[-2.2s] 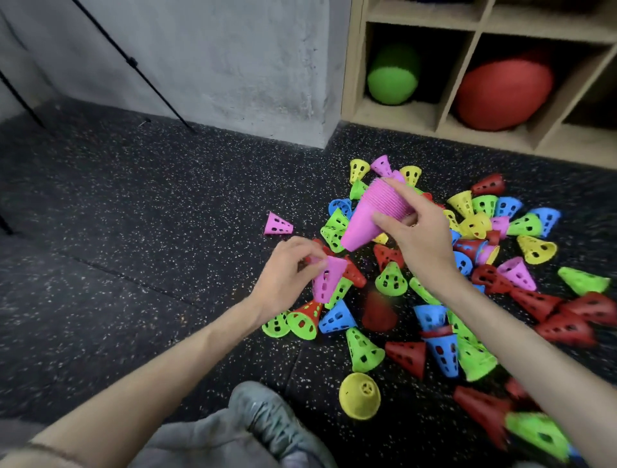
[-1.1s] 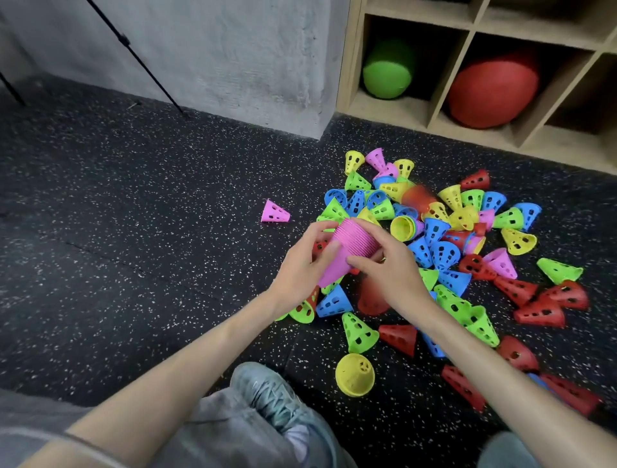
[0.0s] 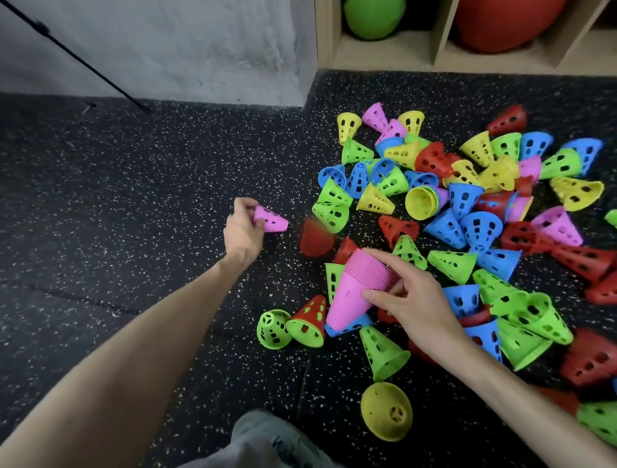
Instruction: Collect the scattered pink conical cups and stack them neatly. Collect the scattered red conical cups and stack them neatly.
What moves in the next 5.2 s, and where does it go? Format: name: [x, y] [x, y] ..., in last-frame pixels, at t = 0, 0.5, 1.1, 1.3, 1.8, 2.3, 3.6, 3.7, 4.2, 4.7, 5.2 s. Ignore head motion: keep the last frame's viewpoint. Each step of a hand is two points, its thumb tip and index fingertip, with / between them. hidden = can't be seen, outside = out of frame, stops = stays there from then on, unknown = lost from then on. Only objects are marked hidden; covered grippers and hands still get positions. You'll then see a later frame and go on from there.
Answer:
stack of pink cups: [359, 287] [423, 252] outside [586, 356] [482, 391] [476, 403] [436, 421] stops
pink perforated cup: [270, 220] [349, 250] outside outside hidden hidden hidden hidden hidden hidden hidden
red cup stack: [556, 399] [556, 399] [556, 399] [556, 399] [556, 399] [556, 399] [556, 399] [556, 399] [556, 399] [520, 418] [523, 423]
left hand: [258, 221]/[255, 206] [349, 225]/[360, 212] outside outside [564, 426]/[539, 375] outside/[538, 414] [519, 466]/[505, 407] [514, 437]/[506, 394] [488, 394]/[482, 365] [476, 397]/[473, 350] [459, 385]/[466, 334]
right hand: [366, 292]/[365, 245] [450, 277]/[465, 205] outside outside [591, 452]/[579, 403] [544, 447]/[551, 424] [529, 453]/[517, 428] [559, 442]/[546, 417] [562, 453]/[548, 417] [567, 444]/[556, 419] [567, 440]/[567, 413]

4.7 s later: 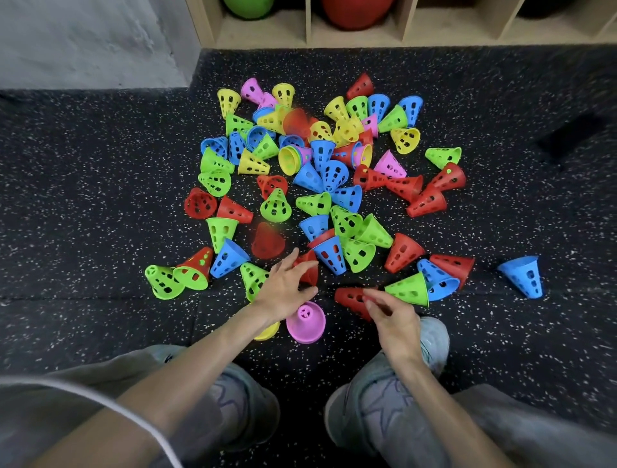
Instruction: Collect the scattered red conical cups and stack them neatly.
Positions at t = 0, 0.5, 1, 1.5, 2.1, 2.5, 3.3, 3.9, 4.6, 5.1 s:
red cup stack: [353, 300] [354, 302] [364, 269] [327, 279] [258, 254] [274, 272] [277, 276] [276, 269] [255, 259] [303, 266]
red perforated cup: [308, 268] [308, 269] [321, 271] hidden hidden hidden hidden hidden hidden hidden
red perforated cup: [199, 262] [199, 262] [199, 262] [199, 262] [199, 262] [201, 261] [215, 273] [191, 241] [231, 263] hidden
green perforated cup: [190, 278] [190, 278] [190, 278] [190, 278] [190, 278] [198, 282] [219, 299] [226, 302] stops
left hand: [317, 290]/[317, 260] [309, 286]/[311, 249] [329, 292]/[329, 244] [335, 306]/[328, 252] [246, 268]/[236, 241] [200, 262]/[197, 258] [225, 286]/[202, 262] [199, 237]/[167, 220] [242, 260]/[225, 249] [259, 245]/[265, 242]
right hand: [368, 303]/[363, 290] [368, 300]/[366, 282] [382, 277]/[387, 257] [332, 295]/[330, 276] [257, 264]/[254, 245] [276, 270]/[276, 255] [279, 273]/[281, 257] [279, 267]/[282, 250] [260, 264]/[264, 248] [317, 266]/[321, 251]

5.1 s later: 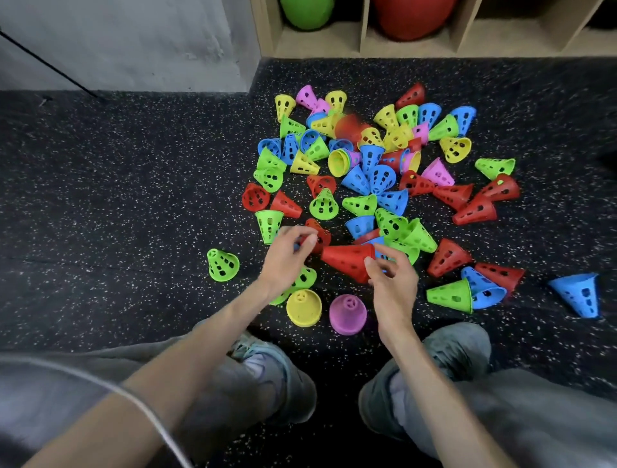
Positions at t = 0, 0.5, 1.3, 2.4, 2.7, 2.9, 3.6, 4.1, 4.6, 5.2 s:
red cup stack: [350, 261] [377, 269] [374, 268] [390, 272] [391, 267] [387, 268] [392, 272] [396, 276] stops
red perforated cup: [318, 235] [322, 234] [342, 263] hidden hidden hidden hidden hidden hidden hidden
red perforated cup: [447, 258] [447, 258] [447, 258] [447, 258] [445, 259] [442, 261] [412, 251] [396, 268] hidden hidden
left hand: [313, 237]/[318, 234] [313, 241]/[312, 226] [352, 284]/[340, 251] [408, 285]/[401, 242] [406, 277]/[394, 242] [401, 277]/[388, 245] [408, 285]/[391, 252] [411, 290]/[395, 246] [411, 291]/[396, 253] [411, 290]/[393, 253]
right hand: [367, 259]/[373, 246] [393, 268]/[398, 257] [391, 266]/[402, 251] [414, 258]/[407, 249] [454, 255]/[449, 237] [456, 268]/[445, 255] [435, 244]/[435, 230] [417, 271]/[411, 258] [412, 276]/[403, 262] [520, 265]/[511, 250]

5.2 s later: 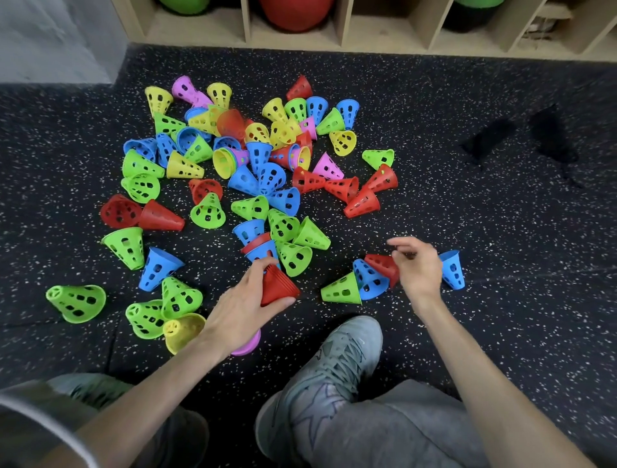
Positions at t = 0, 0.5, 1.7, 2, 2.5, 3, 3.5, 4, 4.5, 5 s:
red cup stack: [278, 286] [277, 284] [277, 283] [275, 283] [276, 283] [283, 283] [283, 284] [292, 269] [313, 242] [293, 257]
red perforated cup: [256, 242] [256, 242] [256, 242] [256, 242] [256, 242] [256, 242] [252, 249] [255, 249] [261, 271] [268, 283]
blue perforated cup: [249, 231] [249, 231] [249, 231] [249, 231] [249, 231] [249, 231] [242, 235] [242, 217] [222, 238] [222, 238]
blue perforated cup: [263, 253] [263, 253] [263, 253] [263, 253] [263, 253] [263, 253] [259, 264] [269, 283] stops
left hand: [292, 298]/[274, 259] [293, 296]/[273, 260] [293, 296]/[270, 257] [293, 296]/[270, 256] [292, 297]/[269, 255] [250, 243]/[247, 232] [246, 246]/[251, 242] [238, 233]/[246, 227] [251, 249]/[259, 248] [266, 254]/[272, 256]
right hand: [396, 253]/[386, 240] [397, 265]/[391, 250] [297, 280]/[285, 267] [289, 287]/[281, 269] [285, 289]/[279, 266] [295, 280]/[291, 260] [296, 280]/[292, 260] [306, 268]/[306, 248] [329, 247]/[336, 226] [304, 262]/[304, 239]

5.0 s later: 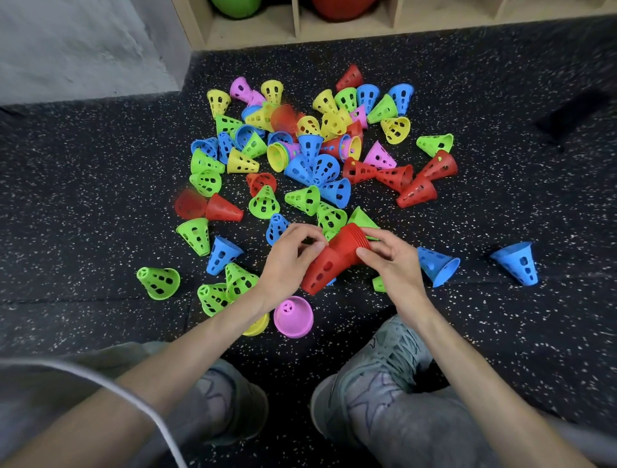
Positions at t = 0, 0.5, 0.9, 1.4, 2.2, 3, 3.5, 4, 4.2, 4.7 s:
red cup stack: [347, 245] [324, 266] [333, 258] [314, 247] [262, 247] [264, 245] [209, 205] [184, 235] [187, 239] [220, 235]
red perforated cup: [224, 208] [224, 208] [224, 208] [224, 208] [229, 206] [244, 221] [185, 263] [177, 261] hidden hidden
left hand: [320, 242]/[326, 244] [319, 242]/[322, 242] [347, 276]/[328, 226] [324, 259]/[306, 218] [232, 215]/[227, 202] [233, 226]/[239, 218] [181, 242]/[182, 242] [178, 236]/[172, 225] [204, 251]/[185, 217] [242, 246]/[215, 209]
right hand: [358, 250]/[358, 228] [342, 268]/[338, 244] [348, 260]/[345, 241] [325, 255]/[322, 231] [274, 245]/[272, 222] [276, 245]/[268, 221] [221, 203]/[218, 172] [192, 235]/[177, 211] [194, 237]/[183, 218] [235, 230]/[218, 215]

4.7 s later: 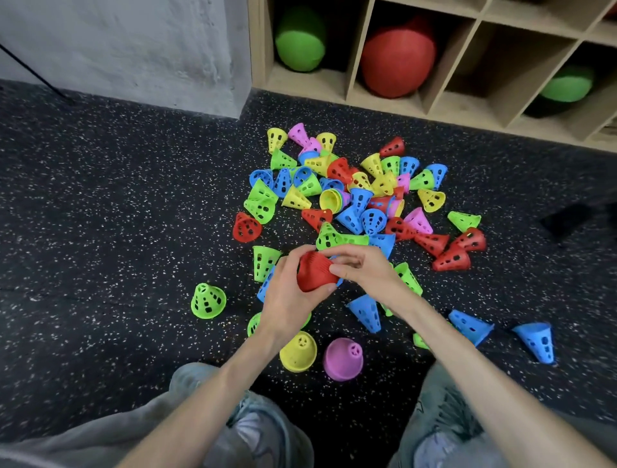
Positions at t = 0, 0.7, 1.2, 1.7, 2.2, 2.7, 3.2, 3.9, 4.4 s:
red cup stack: [315, 271] [384, 286] [383, 298] [378, 295] [376, 271] [460, 75] [363, 149] [350, 209] [343, 210]
red perforated cup: [451, 260] [450, 262] [449, 268] [392, 268] hidden hidden hidden hidden hidden
left hand: [334, 285]/[314, 246] [399, 296]/[376, 260] [396, 310]/[379, 275] [396, 304]/[366, 272] [397, 281]/[364, 247] [480, 122]/[452, 37] [365, 170]/[354, 128] [270, 205]/[265, 195] [253, 205]/[243, 199]
right hand: [330, 269]/[320, 254] [449, 266]/[441, 257] [456, 271]/[447, 263] [402, 266]/[393, 249] [385, 281]/[370, 253] [464, 106]/[462, 33] [370, 162]/[369, 121] [356, 216]/[360, 194] [349, 216]/[354, 195]

